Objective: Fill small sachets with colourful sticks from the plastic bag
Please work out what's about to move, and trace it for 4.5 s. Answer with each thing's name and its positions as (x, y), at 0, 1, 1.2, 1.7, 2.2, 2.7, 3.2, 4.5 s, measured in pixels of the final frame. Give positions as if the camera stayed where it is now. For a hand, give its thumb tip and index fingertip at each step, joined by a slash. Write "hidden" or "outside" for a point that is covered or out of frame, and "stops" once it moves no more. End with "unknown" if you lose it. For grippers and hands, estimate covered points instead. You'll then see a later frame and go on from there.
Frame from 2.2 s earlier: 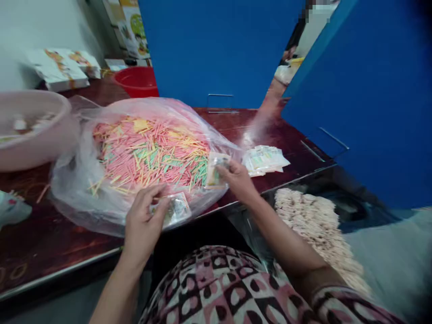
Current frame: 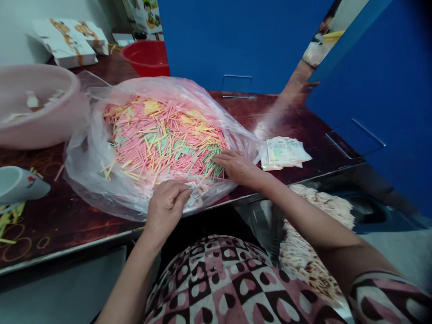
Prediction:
small printed sachet: (193, 193) (190, 194) (189, 194) (195, 182) (192, 182) (192, 182) (193, 177) (273, 152)
bunch of green sticks: (213, 160) (218, 153) (216, 158) (224, 151) (218, 157) (194, 177) hidden hidden
left hand: (189, 190)/(191, 192) (185, 185)/(186, 185) (184, 184)/(183, 184) (193, 181)/(185, 180) (191, 179)/(185, 178) (194, 178)/(188, 177) (190, 175)/(179, 169) (179, 185)/(182, 184)
right hand: (223, 166)/(210, 162) (212, 152)/(217, 163) (211, 157)/(216, 165) (219, 140)/(198, 150) (210, 155)/(201, 162) (195, 164)/(186, 146) (188, 177)/(188, 175) (262, 145)/(253, 145)

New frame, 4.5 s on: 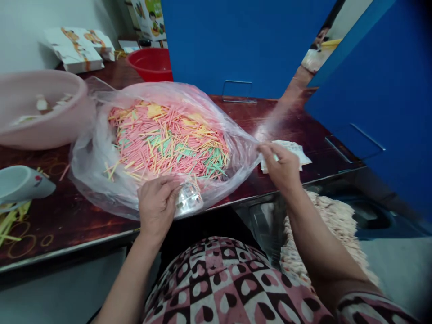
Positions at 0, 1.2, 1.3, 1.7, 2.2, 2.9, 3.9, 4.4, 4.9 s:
small sachet with yellow label: (188, 196) (194, 197) (194, 198) (193, 200) (193, 199) (193, 197) (209, 195) (210, 193) (214, 188)
left hand: (180, 186)/(183, 185) (189, 192)/(190, 195) (188, 192)/(191, 195) (188, 191)/(191, 192) (187, 190)/(190, 192) (188, 190)/(191, 192) (206, 193)/(206, 198) (206, 193)/(206, 198) (208, 186)/(209, 189)
right hand: (260, 148)/(253, 148) (225, 160)/(215, 160) (234, 158)/(219, 157) (224, 159)/(218, 160) (224, 159)/(221, 161) (217, 165)/(215, 168) (216, 176)/(215, 176) (216, 170)/(217, 172) (208, 172)/(210, 174)

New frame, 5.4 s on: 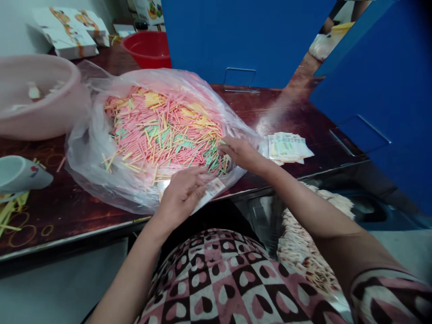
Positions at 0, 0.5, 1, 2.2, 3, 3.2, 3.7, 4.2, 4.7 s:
small sachet with yellow label: (209, 192) (215, 198) (215, 197) (222, 184) (206, 199) (206, 199) (205, 199) (206, 200) (210, 190)
bunch of green sticks: hidden hidden hidden hidden (217, 158) (222, 148) (221, 163) (222, 155) (226, 136)
left hand: (206, 186)/(205, 190) (212, 193)/(212, 198) (210, 193)/(211, 197) (219, 179)/(218, 186) (204, 193)/(202, 198) (204, 194)/(202, 198) (203, 193)/(201, 198) (204, 194)/(202, 199) (208, 185)/(207, 189)
right hand: (219, 147)/(221, 153) (223, 165)/(213, 164) (219, 171)/(215, 170) (207, 152)/(205, 148) (213, 159)/(218, 164) (214, 147)/(215, 153) (226, 172)/(218, 168) (219, 157)/(218, 156) (217, 129)/(222, 144)

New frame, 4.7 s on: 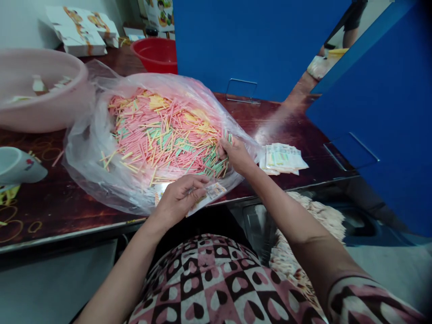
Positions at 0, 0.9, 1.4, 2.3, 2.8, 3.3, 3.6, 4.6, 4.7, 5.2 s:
small sachet with yellow label: (208, 195) (208, 161) (201, 151) (200, 147) (199, 151) (202, 143) (216, 156) (209, 152) (208, 152) (219, 157)
bunch of green sticks: (227, 143) (222, 139) (219, 136) (226, 140) (227, 140) (225, 156) (225, 152) (228, 140) (230, 140) (240, 141)
left hand: (206, 190)/(205, 194) (209, 154)/(198, 164) (200, 147)/(204, 145) (197, 140)/(203, 137) (200, 145)/(198, 146) (204, 139)/(197, 146) (218, 147)/(208, 153) (207, 150)/(212, 145) (209, 150)/(214, 145) (223, 153)/(214, 154)
right hand: (218, 136)/(222, 151) (193, 171)/(208, 176) (204, 131)/(205, 135) (211, 131)/(209, 125) (216, 131)/(214, 142) (208, 154)/(217, 165) (205, 159)/(218, 174) (219, 130)/(215, 136) (223, 126)/(218, 133) (247, 112)/(238, 119)

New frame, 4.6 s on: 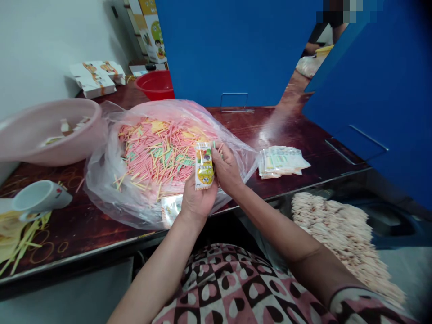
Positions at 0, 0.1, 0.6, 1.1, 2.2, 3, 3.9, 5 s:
small sachet with yellow label: (204, 165) (203, 165) (213, 169) (212, 168) (195, 187) (196, 187) (202, 188) (201, 184)
bunch of green sticks: (219, 152) (222, 152) (234, 150) (233, 152) (226, 167) (214, 182) hidden (207, 172)
left hand: (203, 163)/(206, 159) (204, 163)/(207, 158) (215, 165)/(209, 166) (210, 163)/(203, 168) (193, 183)/(187, 182) (196, 184)/(194, 184) (198, 182)/(192, 182) (200, 180)/(195, 181)
right hand: (209, 145)/(208, 150) (213, 141)/(211, 147) (234, 124)/(229, 131) (225, 136)/(218, 148) (221, 169)/(220, 172) (198, 188)/(206, 189) unknown

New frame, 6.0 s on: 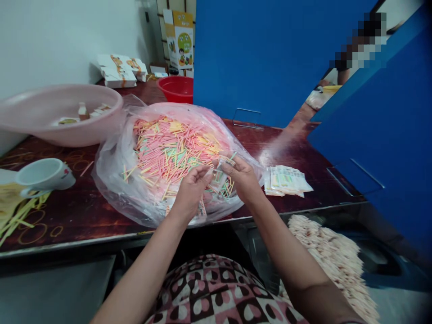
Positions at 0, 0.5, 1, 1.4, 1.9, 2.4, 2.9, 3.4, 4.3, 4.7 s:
small sachet with yellow label: (217, 178) (212, 172) (220, 172) (212, 177) (202, 167) (284, 164) (276, 176) (284, 177) stops
small printed sachet: hidden hidden hidden hidden hidden (200, 207) (200, 207) (200, 198) (217, 200) (213, 205)
left hand: (217, 174)/(210, 170) (218, 175)/(211, 171) (218, 175)/(213, 172) (208, 168)/(205, 171) (206, 177)/(201, 177) (191, 183)/(186, 179) (196, 202)/(195, 198) (194, 198)/(196, 194) (208, 204)/(211, 206) (205, 204)/(206, 207)
right hand: (219, 165)/(215, 155) (218, 162)/(215, 159) (222, 157)/(218, 154) (213, 168)/(210, 156) (201, 167)/(205, 176) (280, 161)/(275, 158) (272, 171)/(271, 163) (199, 200)/(201, 203) (221, 193)/(218, 200) (225, 189)/(220, 190)

